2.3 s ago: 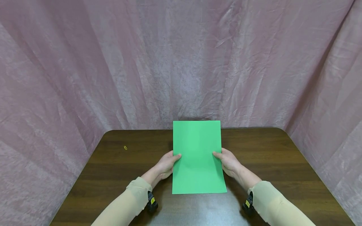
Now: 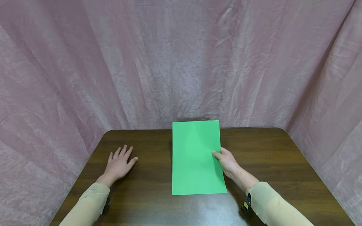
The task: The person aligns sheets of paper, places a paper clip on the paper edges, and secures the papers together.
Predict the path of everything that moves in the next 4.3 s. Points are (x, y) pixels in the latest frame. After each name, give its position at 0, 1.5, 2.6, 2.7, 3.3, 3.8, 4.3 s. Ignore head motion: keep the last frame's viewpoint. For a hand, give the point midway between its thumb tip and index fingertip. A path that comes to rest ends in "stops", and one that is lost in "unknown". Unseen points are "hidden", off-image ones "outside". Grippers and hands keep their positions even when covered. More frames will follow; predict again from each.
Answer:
yellow paper clip: hidden hidden (149, 149) (150, 149) (159, 152) (162, 153) (162, 154)

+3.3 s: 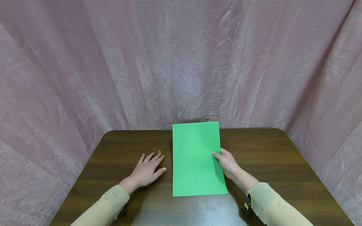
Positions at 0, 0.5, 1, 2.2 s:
left hand: (163, 162) (164, 161) (158, 155) (161, 154)

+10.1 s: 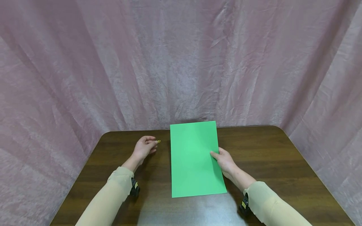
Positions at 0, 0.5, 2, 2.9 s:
yellow paper clip: (158, 142) (160, 136) (165, 130) (166, 130)
left hand: (154, 140) (156, 134) (160, 128) (162, 128)

